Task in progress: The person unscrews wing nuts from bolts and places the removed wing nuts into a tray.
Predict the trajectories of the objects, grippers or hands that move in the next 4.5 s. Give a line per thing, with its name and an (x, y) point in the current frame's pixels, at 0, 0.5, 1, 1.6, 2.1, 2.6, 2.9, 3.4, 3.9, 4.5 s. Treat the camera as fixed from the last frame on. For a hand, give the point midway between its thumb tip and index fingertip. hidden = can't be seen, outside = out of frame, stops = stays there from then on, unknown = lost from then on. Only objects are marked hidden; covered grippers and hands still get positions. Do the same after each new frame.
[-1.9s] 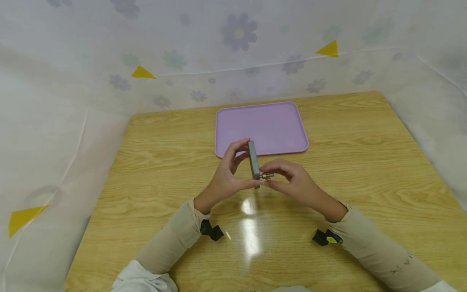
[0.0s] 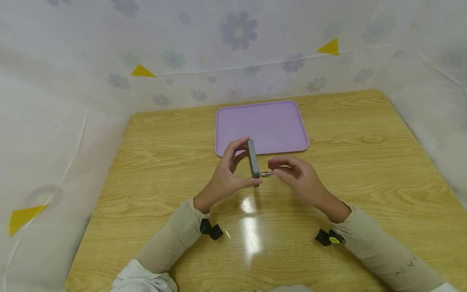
right hand: (275, 167) (273, 172) (267, 175) (270, 176) (275, 177) (270, 174) (269, 174) (270, 178) (276, 170) (272, 174)

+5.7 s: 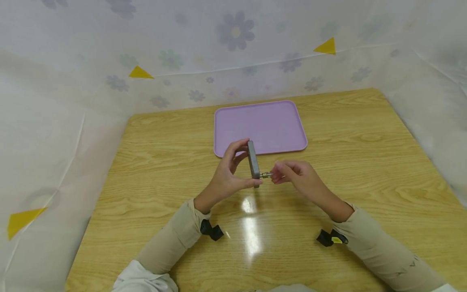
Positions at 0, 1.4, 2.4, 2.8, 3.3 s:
right hand: (276, 169) (268, 180) (268, 174) (268, 175) (271, 178)

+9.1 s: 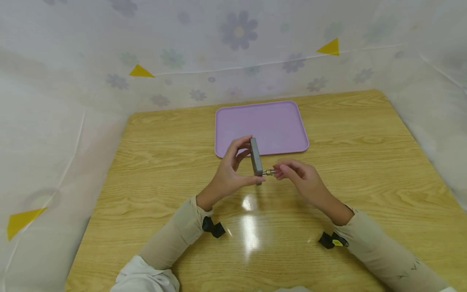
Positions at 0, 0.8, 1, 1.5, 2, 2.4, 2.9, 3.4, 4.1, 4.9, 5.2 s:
right hand: (280, 168) (274, 173) (273, 174) (273, 177) (274, 173) (282, 170) (274, 173) (273, 173) (278, 172) (278, 171) (274, 172)

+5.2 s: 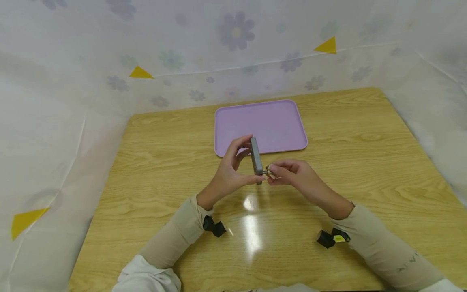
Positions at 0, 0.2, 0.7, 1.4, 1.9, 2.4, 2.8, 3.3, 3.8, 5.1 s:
right hand: (272, 170) (272, 170) (272, 174) (280, 168) (271, 172) (272, 175) (280, 168) (278, 167) (276, 167) (281, 163)

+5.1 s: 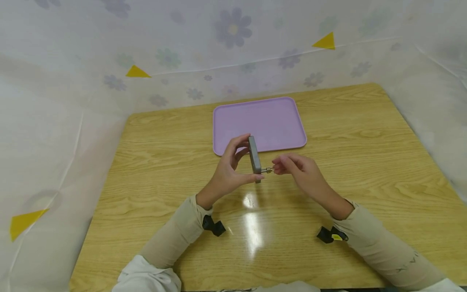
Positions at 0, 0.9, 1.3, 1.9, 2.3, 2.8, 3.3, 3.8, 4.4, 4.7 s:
right hand: (279, 162) (271, 174) (271, 174) (276, 173) (270, 174) (271, 171) (280, 172) (275, 171) (272, 176) (272, 176)

